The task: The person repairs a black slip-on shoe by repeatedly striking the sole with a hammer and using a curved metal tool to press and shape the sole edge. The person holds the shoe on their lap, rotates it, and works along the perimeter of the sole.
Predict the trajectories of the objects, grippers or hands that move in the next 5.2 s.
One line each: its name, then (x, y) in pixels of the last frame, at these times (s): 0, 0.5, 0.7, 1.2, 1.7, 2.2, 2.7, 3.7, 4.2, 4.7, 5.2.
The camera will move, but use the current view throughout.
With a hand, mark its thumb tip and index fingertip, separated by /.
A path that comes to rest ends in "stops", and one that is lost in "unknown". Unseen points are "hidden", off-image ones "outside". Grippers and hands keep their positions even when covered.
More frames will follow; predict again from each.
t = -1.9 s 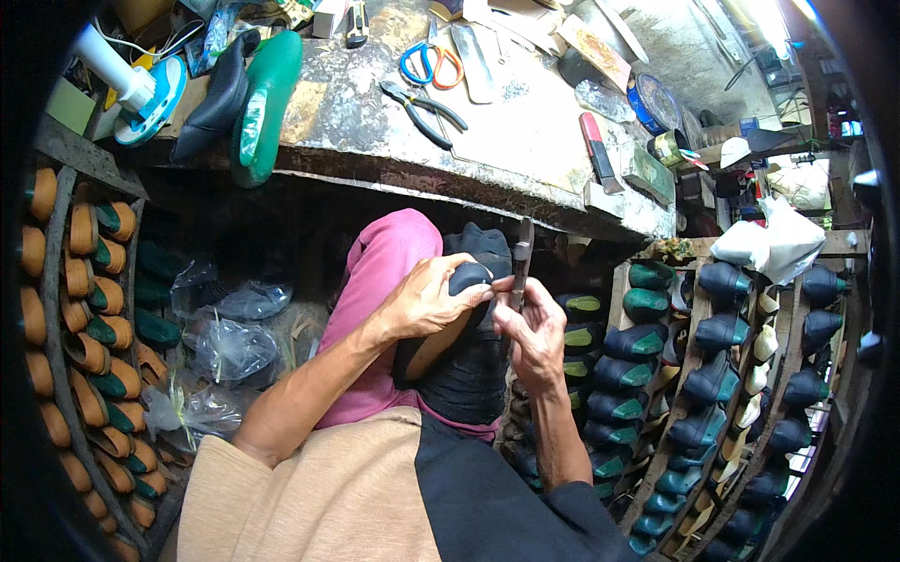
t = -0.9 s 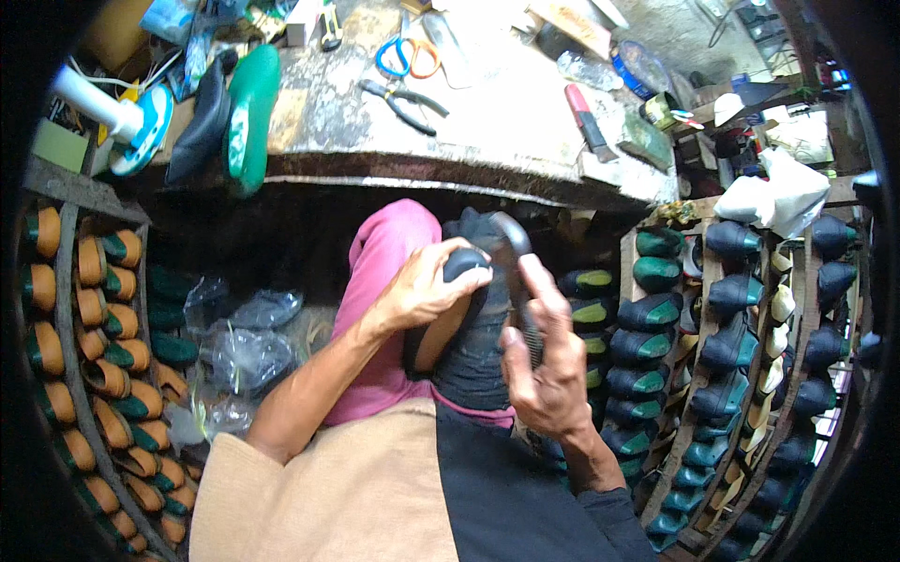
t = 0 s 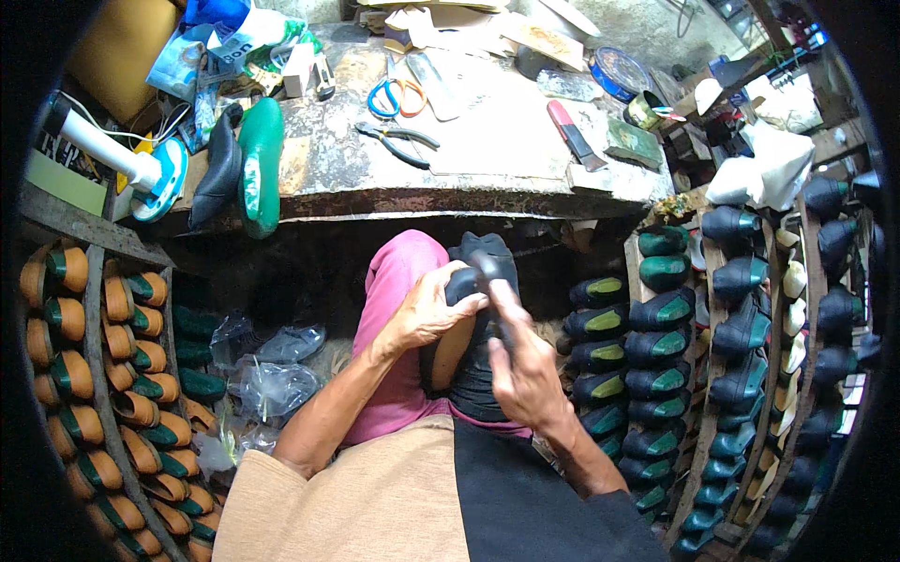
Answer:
black slip-on shoe on a green last: (451, 326) (462, 325) (485, 312) (469, 319) (467, 319) (468, 337) (471, 337) (455, 356) (453, 347) (468, 309) (456, 333)
curved metal lasting pincers: (494, 292) (547, 236) (549, 185) (554, 175) stops
wooden-handled hammer: hidden hidden hidden hidden hidden (575, 283) (566, 262) (525, 330) (559, 294) hidden hidden
left hand: (486, 302)/(483, 284) (484, 333)/(474, 291) (496, 341)/(497, 275) (476, 338)/(455, 294) (479, 336)/(453, 292) (482, 356)/(454, 310) (485, 358)/(458, 315) (478, 319)/(460, 318) (473, 311)/(458, 315) (490, 337)/(451, 280) (472, 348)/(459, 292)
right hand: (502, 344)/(503, 282) (536, 275)/(549, 226) (544, 212)/(552, 177) (553, 243)/(557, 245) (454, 215)/(463, 212) (574, 300)/(567, 323) (562, 299)/(567, 330) (527, 335)/(546, 325) (549, 314)/(552, 323) (513, 271)/(520, 275) (577, 240)/(579, 237)

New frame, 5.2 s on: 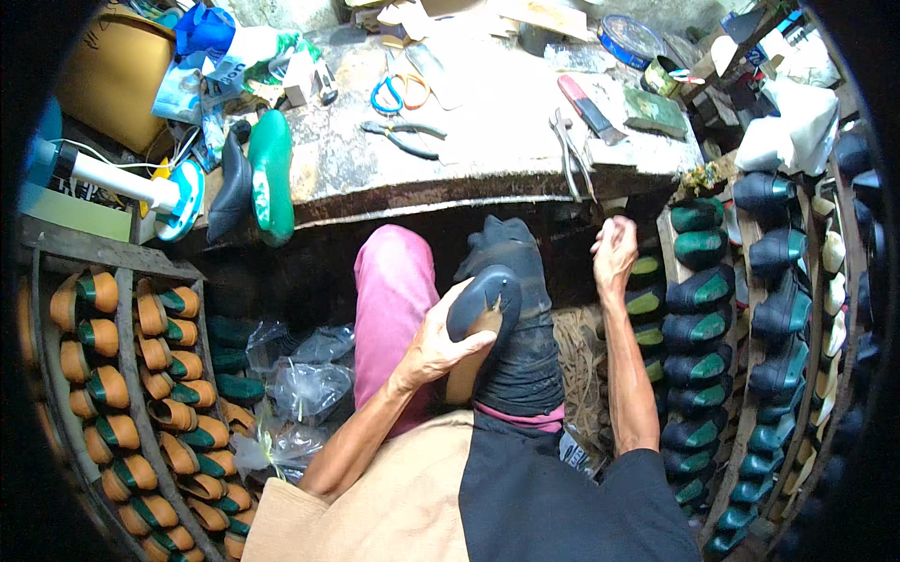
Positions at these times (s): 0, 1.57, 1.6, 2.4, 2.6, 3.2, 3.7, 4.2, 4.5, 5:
black slip-on shoe on a green last: (478, 326) (499, 324) (500, 324) (490, 314) (490, 317) (491, 329) (503, 323) (507, 323) (509, 324) (515, 318)
curved metal lasting pincers: (571, 152) (535, 334) (535, 334) (527, 323) (520, 330) (546, 316) (511, 321) (531, 119) (528, 119) (531, 285)
left hand: (494, 341)/(480, 283) (508, 343)/(475, 296) (511, 344)/(477, 297) (507, 339)/(450, 288) (500, 346)/(462, 289) (493, 329)/(483, 288) (505, 330)/(482, 293) (507, 330)/(490, 293) (509, 329)/(493, 292) unknown
right hand: (605, 220)/(608, 216) (550, 359)/(565, 359) (551, 358)/(569, 357) (537, 344)/(560, 338) (541, 354)/(567, 345) (577, 315)/(579, 306) (532, 341)/(552, 340) (531, 149)/(536, 145) (532, 142)/(543, 134) (518, 309)/(526, 318)

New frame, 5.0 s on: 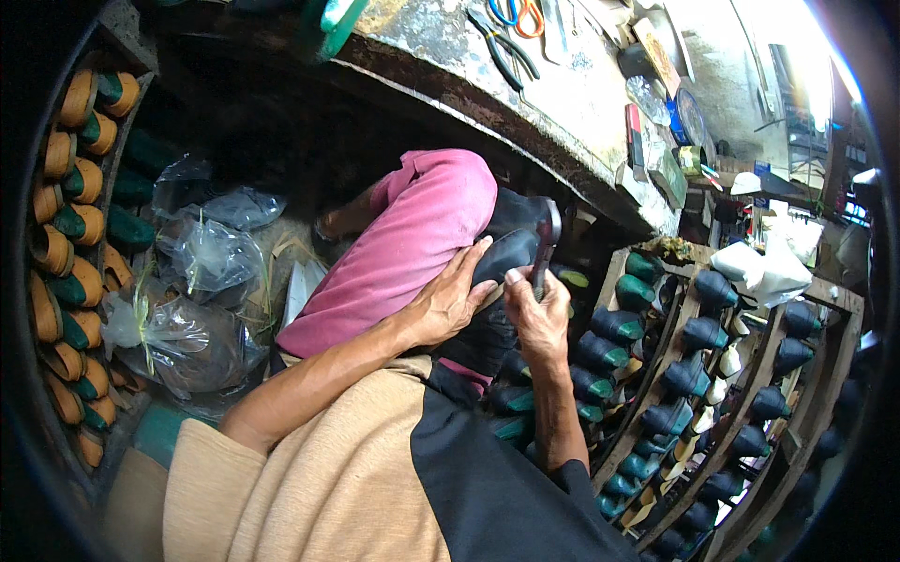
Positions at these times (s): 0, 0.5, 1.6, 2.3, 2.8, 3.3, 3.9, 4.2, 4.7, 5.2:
black slip-on shoe on a green last: (493, 272) (500, 270) (476, 278) (423, 257) (438, 232) (442, 252) (458, 253) (442, 246) stops
curved metal lasting pincers: (543, 253) (528, 258) (491, 293) (487, 295) (447, 290) (431, 294) (431, 290) (418, 285) (438, 304) (438, 259)
right hand: (512, 267)/(511, 277) (497, 275)/(497, 287) (473, 319)/(476, 315) (471, 317)/(476, 326) (437, 315)/(415, 320) (423, 313)/(409, 335) (416, 311)/(425, 320) (406, 310)/(413, 324) (422, 324)/(425, 333) (427, 282)/(432, 298)

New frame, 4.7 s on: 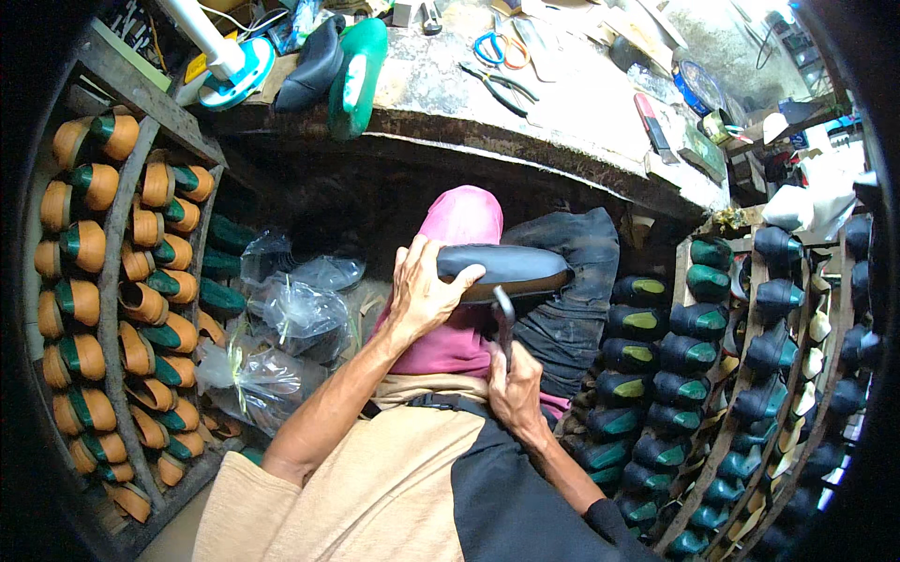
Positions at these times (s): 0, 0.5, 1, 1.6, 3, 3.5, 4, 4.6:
black slip-on shoe on a green last: (492, 271) (495, 272) (494, 270) (502, 270) (492, 268) (498, 272) (572, 288) (493, 277)
curved metal lasting pincers: (503, 323) (496, 282) (582, 114) (537, 135) (543, 284) (496, 285) (581, 336) (565, 341)
left hand: (478, 275)/(447, 249) (471, 280)/(448, 251) (477, 277)/(445, 247) (483, 278)/(451, 250) (476, 273)/(451, 244) (460, 285)/(449, 244) (518, 309)/(632, 234) (460, 235)/(521, 252)
right hand: (490, 344)/(496, 353) (490, 305)/(498, 319) (575, 135)/(577, 133) (535, 172)/(539, 173) (505, 306)/(504, 298) (483, 306)/(487, 311) (565, 347)/(565, 362) (553, 357)/(557, 367)

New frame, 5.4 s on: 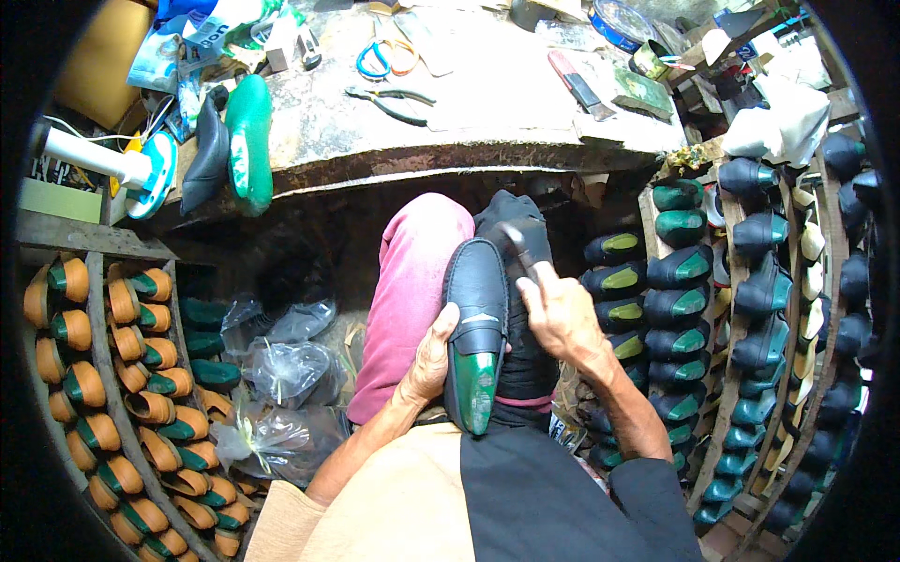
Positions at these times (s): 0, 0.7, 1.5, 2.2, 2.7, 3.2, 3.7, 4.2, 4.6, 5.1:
black slip-on shoe on a green last: (475, 332) (462, 279) (439, 290) (455, 286) (448, 284) (439, 299) (419, 298) (409, 295) (433, 298) (500, 295)
curved metal lasting pincers: (522, 256) (546, 107) (545, 115) stops
wooden-handled hammer: hidden hidden hidden hidden hidden hidden hidden (555, 254) (530, 299) (619, 293)
small black-handled nippers: (391, 101) (391, 101) (417, 110) (479, 282) (445, 148) (377, 113) stops
left hand: (445, 303)/(493, 314) (472, 285)/(446, 255) (441, 251)/(442, 232) (481, 255)/(462, 241) (477, 262)/(456, 238) (461, 338)/(449, 288) (430, 360)/(415, 296) (414, 351)/(400, 294) (454, 342)/(442, 291) (534, 322)/(528, 282)
right hand: (524, 283)/(535, 282) (543, 134)/(561, 98) (433, 123)/(454, 118) (506, 280)/(496, 312) (450, 167)/(466, 156) (578, 160)/(580, 172) (504, 196)/(511, 191) (553, 276)/(555, 292) (538, 337)/(517, 349) (617, 329)/(602, 324)

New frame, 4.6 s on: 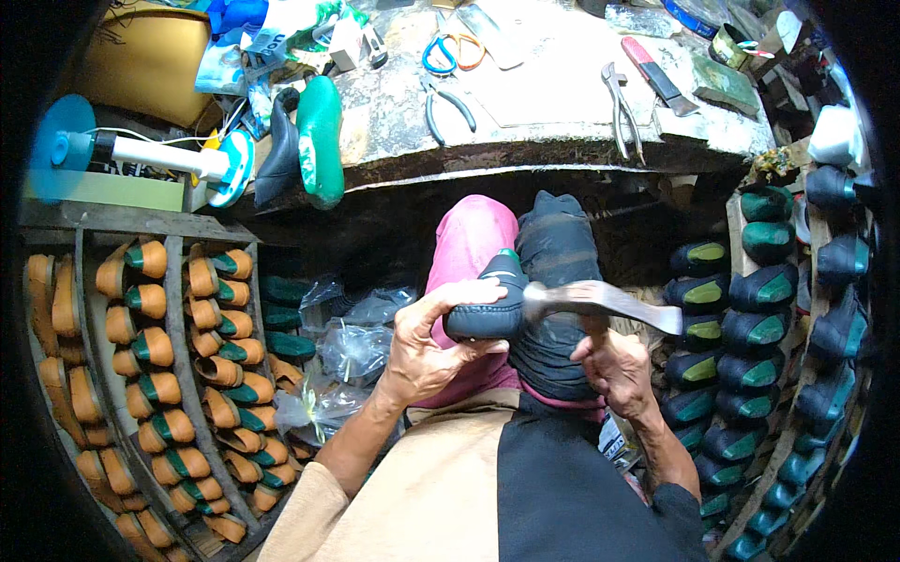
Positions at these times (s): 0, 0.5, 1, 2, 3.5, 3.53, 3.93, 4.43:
black slip-on shoe on a green last: (488, 302) (561, 304) (581, 294) (540, 309) (502, 299) (504, 298) (499, 277) (513, 304)
wooden-handled hammer: (593, 312) (686, 317) (702, 294) (649, 326) hidden hidden (617, 244) (589, 316)
left hand: (505, 348)/(497, 297) (594, 337)/(591, 294) (586, 325)/(609, 270) (562, 322)/(535, 281) (524, 318)/(512, 260) (523, 315)/(510, 259) (480, 229)/(488, 215) (531, 292)/(540, 221)
right hand: (594, 354)/(574, 363) (675, 359)/(664, 349) (701, 334)/(707, 343) (649, 348)/(665, 354) (608, 215)/(613, 221) (609, 214)/(616, 222) (654, 288)/(639, 299) (575, 361)/(605, 298)

